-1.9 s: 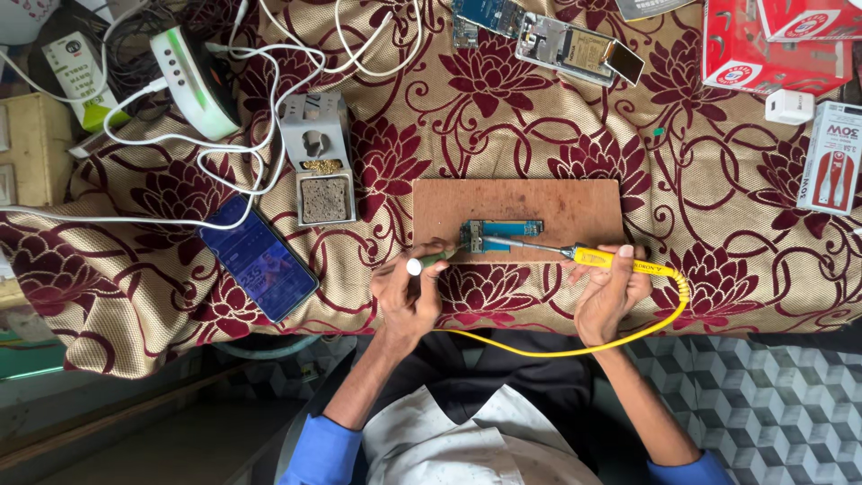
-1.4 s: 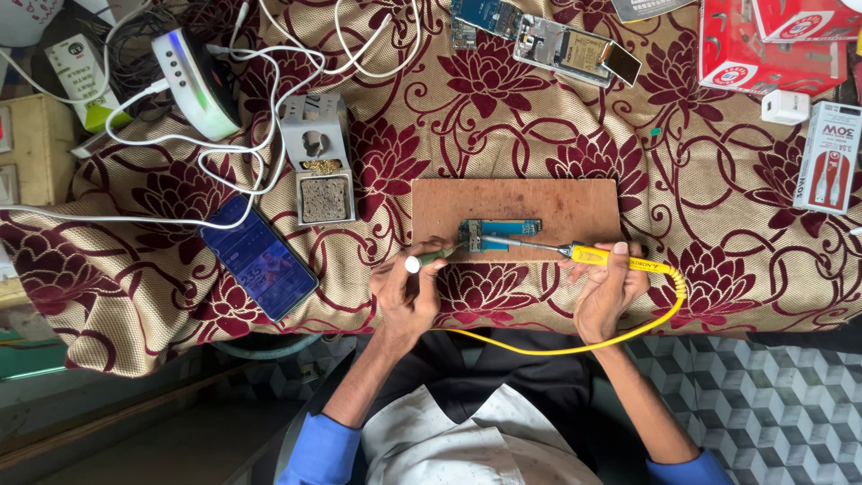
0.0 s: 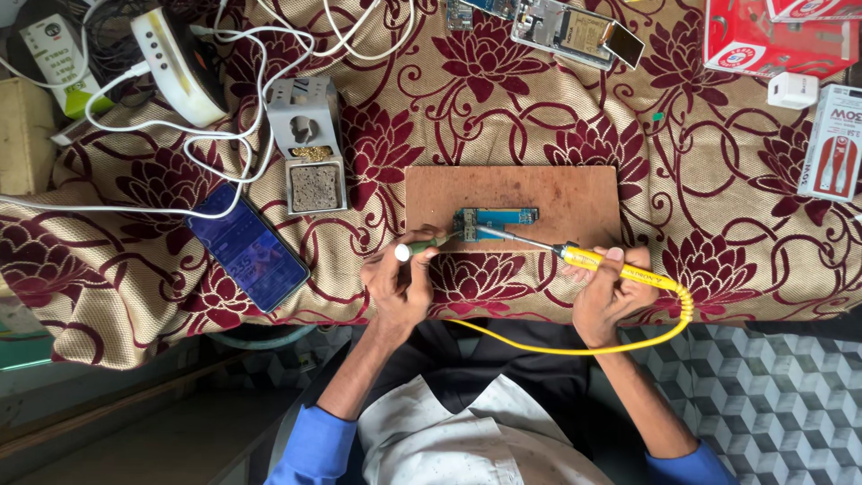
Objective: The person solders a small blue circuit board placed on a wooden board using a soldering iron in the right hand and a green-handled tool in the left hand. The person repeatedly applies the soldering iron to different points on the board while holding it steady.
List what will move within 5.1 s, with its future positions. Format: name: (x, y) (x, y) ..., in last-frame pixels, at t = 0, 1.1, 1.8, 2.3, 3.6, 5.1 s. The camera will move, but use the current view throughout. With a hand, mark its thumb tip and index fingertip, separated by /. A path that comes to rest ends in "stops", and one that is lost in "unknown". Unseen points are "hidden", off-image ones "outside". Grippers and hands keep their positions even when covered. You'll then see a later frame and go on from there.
right hand: (611, 247)/(604, 261) (632, 248)/(613, 251) (621, 234)/(599, 249) (623, 241)/(604, 239) (619, 233)/(596, 240) (618, 239)/(601, 249)

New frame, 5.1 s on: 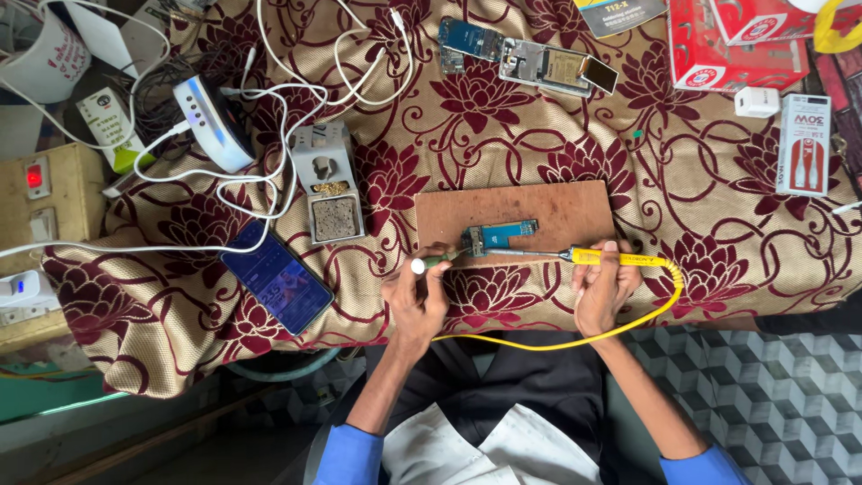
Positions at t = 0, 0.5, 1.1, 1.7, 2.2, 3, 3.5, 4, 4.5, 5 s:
yellow soldering iron: (587, 256) (584, 257) (579, 255) (582, 261) (626, 248) (631, 252) (632, 249) (633, 249) (628, 246) (635, 245)
right hand: (612, 244)/(598, 255) (610, 247)/(595, 255) (604, 254)/(594, 251) (608, 255)/(598, 258) (658, 240)/(645, 250) (663, 239)/(651, 248) (666, 238)/(649, 248) (671, 242)/(648, 248) (659, 235)/(639, 246) (668, 240)/(647, 246)

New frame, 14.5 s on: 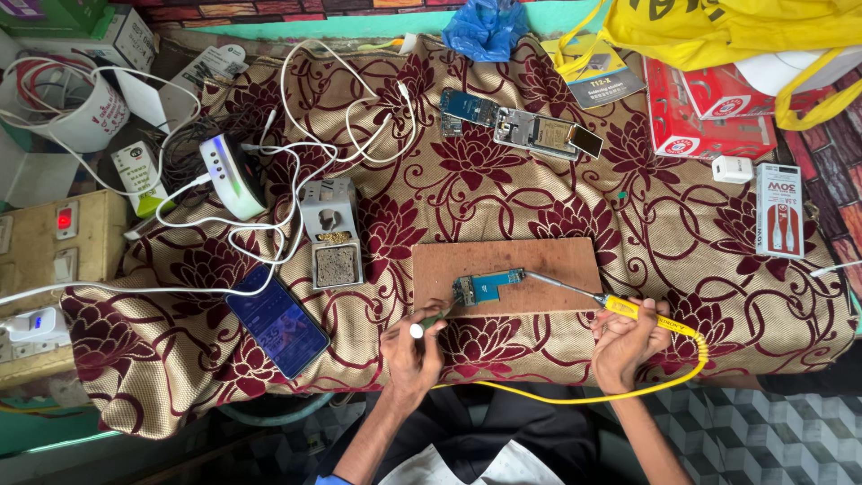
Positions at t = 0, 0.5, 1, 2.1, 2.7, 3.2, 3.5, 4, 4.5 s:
yellow soldering iron: (621, 307) (616, 308) (579, 310) (578, 315) (578, 311) (574, 305) stops
right hand: (652, 300)/(638, 306) (648, 302)/(634, 307) (603, 307)/(589, 303) (606, 312)/(588, 307) (593, 309)/(589, 310) (589, 313)/(581, 295) stops

